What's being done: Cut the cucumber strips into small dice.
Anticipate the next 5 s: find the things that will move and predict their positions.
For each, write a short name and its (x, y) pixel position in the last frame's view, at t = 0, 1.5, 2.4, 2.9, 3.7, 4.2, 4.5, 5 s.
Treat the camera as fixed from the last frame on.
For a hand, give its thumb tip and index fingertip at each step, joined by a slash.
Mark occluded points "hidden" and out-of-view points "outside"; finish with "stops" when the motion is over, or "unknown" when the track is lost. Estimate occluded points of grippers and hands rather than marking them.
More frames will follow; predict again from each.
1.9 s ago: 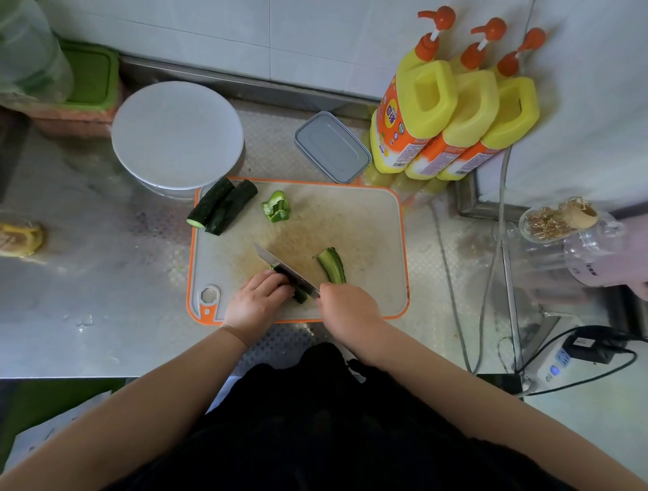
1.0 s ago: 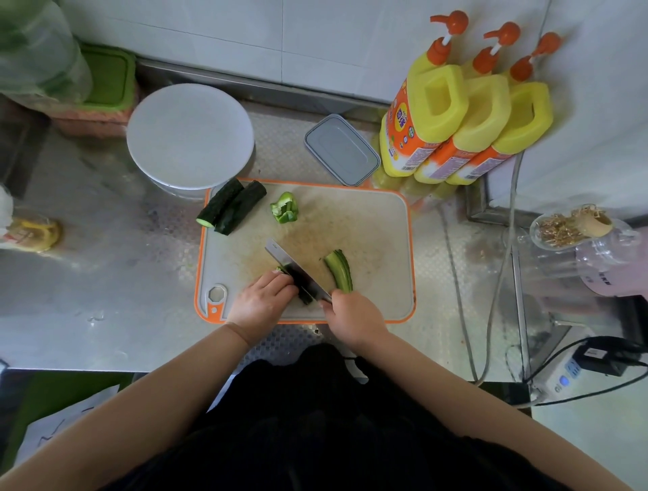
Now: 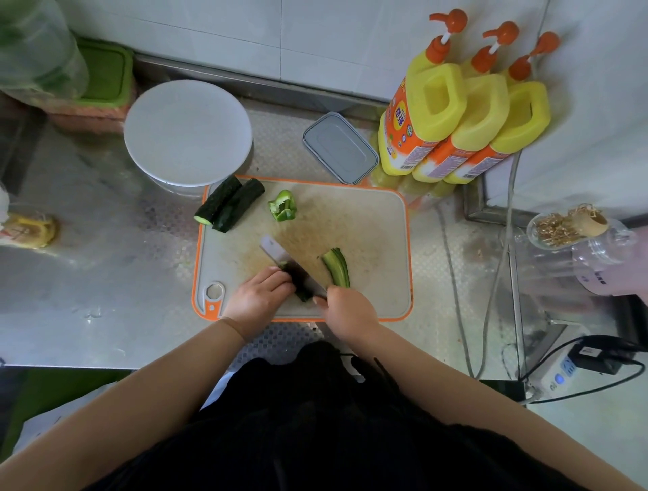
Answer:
steel cleaver with black handle: (300, 272) (291, 276) (293, 275) (291, 277) (297, 273) (301, 267) (295, 290) (302, 297)
left hand: (280, 288)/(292, 286) (269, 294)/(280, 282) (265, 294)/(274, 278) (266, 282)/(274, 278) (268, 282)/(275, 278) (278, 286)/(287, 277) (249, 247)/(259, 239) (292, 272)/(278, 279)
right hand: (316, 294)/(329, 304) (314, 294)/(324, 305) (312, 293)/(328, 305) (313, 296)/(323, 307) (311, 294)/(323, 305) (316, 286)/(328, 292) (319, 311)/(330, 297) (330, 348)/(330, 317)

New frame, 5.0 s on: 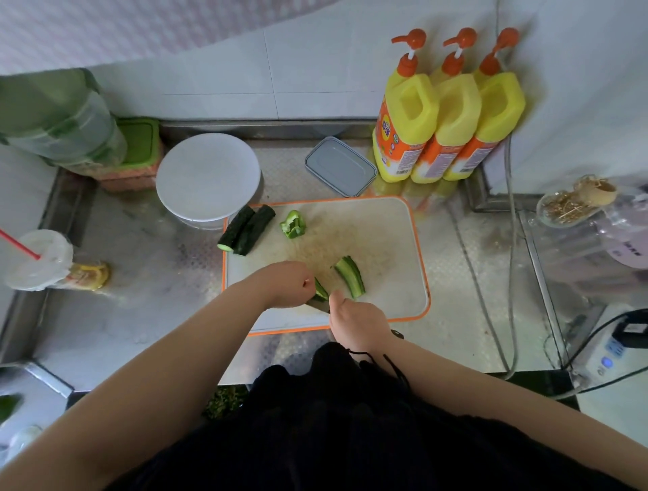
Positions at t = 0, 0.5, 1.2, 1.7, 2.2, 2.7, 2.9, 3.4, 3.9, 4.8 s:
steel cleaver with black handle: (318, 304) (330, 288) (346, 267) (338, 276) (333, 276) (335, 273) (335, 272) (332, 276) (321, 281) (317, 284)
left hand: (306, 282)/(293, 289) (317, 244)/(316, 244) (316, 291)/(308, 273) (308, 303)/(295, 275) (299, 320)/(300, 275) (309, 314)/(299, 275) (322, 289)/(306, 273) (318, 286)/(301, 271) (310, 296)/(305, 297) (308, 305)/(304, 301)
right hand: (350, 350)/(346, 319) (342, 301)/(351, 298) (365, 292)/(372, 294) (356, 301)/(362, 303) (351, 298)/(357, 301) (352, 296)/(359, 296) (354, 295)/(360, 295) (352, 298)/(359, 300) (345, 298)/(350, 304) (344, 301)/(349, 308)

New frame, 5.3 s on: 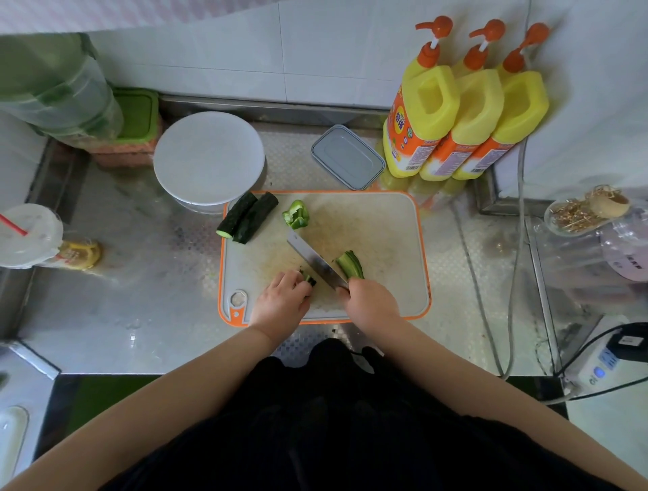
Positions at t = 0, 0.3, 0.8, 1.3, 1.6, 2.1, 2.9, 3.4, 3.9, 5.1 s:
steel cleaver with black handle: (324, 268) (312, 277) (315, 272) (310, 281) (308, 280) (308, 279) (307, 280) (300, 282) (302, 283) (296, 285)
first batch of cucumber strips: (308, 279) (307, 280) (309, 283) (306, 282) (306, 284) (306, 285) (302, 288) (302, 291) stops
right hand: (341, 285)/(352, 295) (337, 293)/(347, 302) (335, 291)/(345, 299) (338, 300)/(343, 306) (335, 299)/(340, 303) (330, 296)/(339, 307) (328, 298)/(338, 305) (328, 303)/(332, 309) (322, 302)/(333, 311) (323, 306)/(328, 313)

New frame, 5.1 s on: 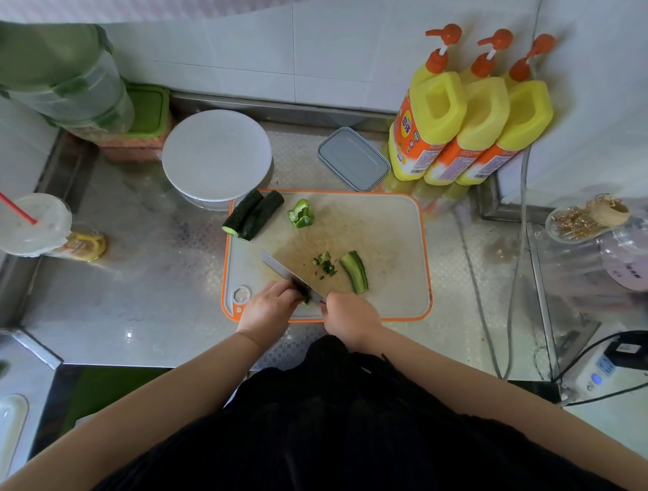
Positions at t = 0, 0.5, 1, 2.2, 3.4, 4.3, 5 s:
steel cleaver with black handle: (300, 282) (307, 273) (297, 283) (292, 285) (324, 259) (330, 309) (333, 283)
first batch of cucumber strips: (303, 294) (304, 296) (302, 297) (300, 294) (313, 289) (332, 297) (328, 266)
flat lengthwise cucumber slab: (354, 271) (354, 271) (354, 271) (354, 271) (354, 271) (362, 278) (351, 222)
left hand: (299, 296)/(299, 296) (296, 298)/(296, 298) (288, 305)/(295, 298) (285, 304)/(290, 297) (300, 291)/(305, 286) (355, 267)/(375, 261) (350, 225)/(348, 217)
right hand: (326, 305)/(330, 311) (322, 293)/(334, 305) (320, 303)/(328, 312) (316, 307)/(321, 311) (332, 283)/(347, 301) (347, 315)/(356, 303) (351, 299)/(360, 304)

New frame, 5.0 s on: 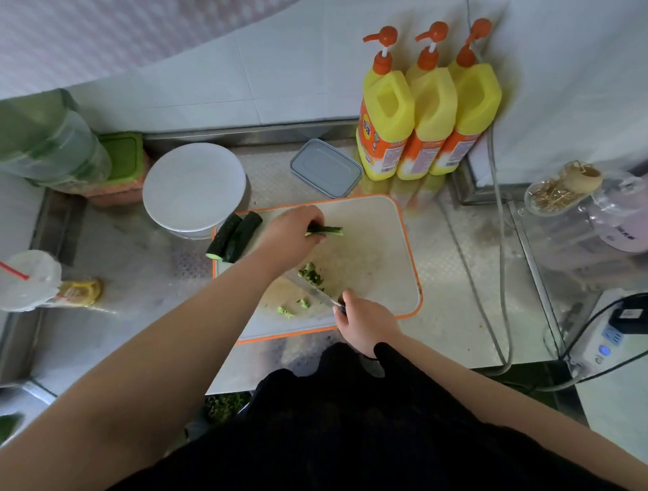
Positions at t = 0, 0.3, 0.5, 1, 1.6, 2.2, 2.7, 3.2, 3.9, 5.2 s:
steel cleaver with black handle: (317, 292) (298, 293) (284, 300) (299, 293) (365, 251) (363, 251) (363, 267) (333, 249) (384, 283) (404, 252)
first batch of cucumber strips: (310, 276) (307, 274) (306, 276) (307, 275) hidden hidden (368, 254) (362, 246) (362, 242) (362, 252)
flat lengthwise cucumber slab: (322, 230) (282, 233) (267, 237) (263, 251) (297, 270) (316, 297) hidden hidden (321, 298) (321, 298)
left hand: (323, 233)/(320, 225) (287, 240)/(281, 229) (276, 244)/(266, 233) (268, 254)/(262, 248) (299, 272)/(296, 266) (304, 313)/(307, 299) (333, 271)/(351, 233) (356, 288)/(399, 256) (350, 268)/(379, 247) (339, 242)/(359, 220)
right hand: (337, 305)/(347, 309) (319, 304)/(334, 318) (305, 309)/(322, 321) (319, 303)/(331, 316) (381, 267)/(390, 281) (379, 271)/(391, 284) (376, 277)/(390, 271) (376, 288)/(395, 274) (394, 308)/(413, 306) (412, 293)/(432, 293)

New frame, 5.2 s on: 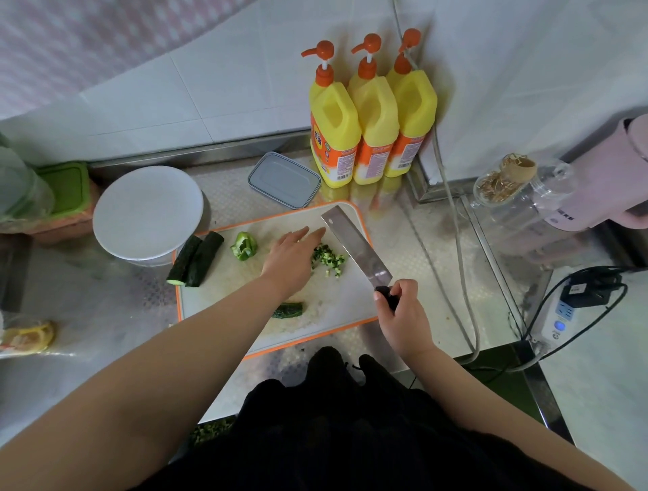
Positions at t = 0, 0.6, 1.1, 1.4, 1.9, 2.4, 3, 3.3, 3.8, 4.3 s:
steel cleaver with black handle: (364, 256) (302, 280) (292, 299) (289, 301) (291, 302) (292, 299) (288, 299) (281, 302) (283, 287) (288, 301)
left hand: (303, 252)/(319, 229) (270, 331)/(273, 310) (273, 318)/(272, 316) (274, 324)/(277, 313) (273, 316)/(284, 314) (273, 314)/(283, 315) (276, 320)/(283, 309) (274, 319)/(282, 310) (278, 312)/(279, 309) (279, 311)/(281, 311)
right hand: (377, 295)/(395, 293) (326, 293)/(328, 297) (316, 312)/(331, 324) (315, 317)/(326, 325) (312, 319)/(323, 328) (315, 315)/(326, 324) (312, 315)/(322, 323) (309, 316)/(317, 323) (308, 298)/(321, 307) (312, 314)/(323, 318)

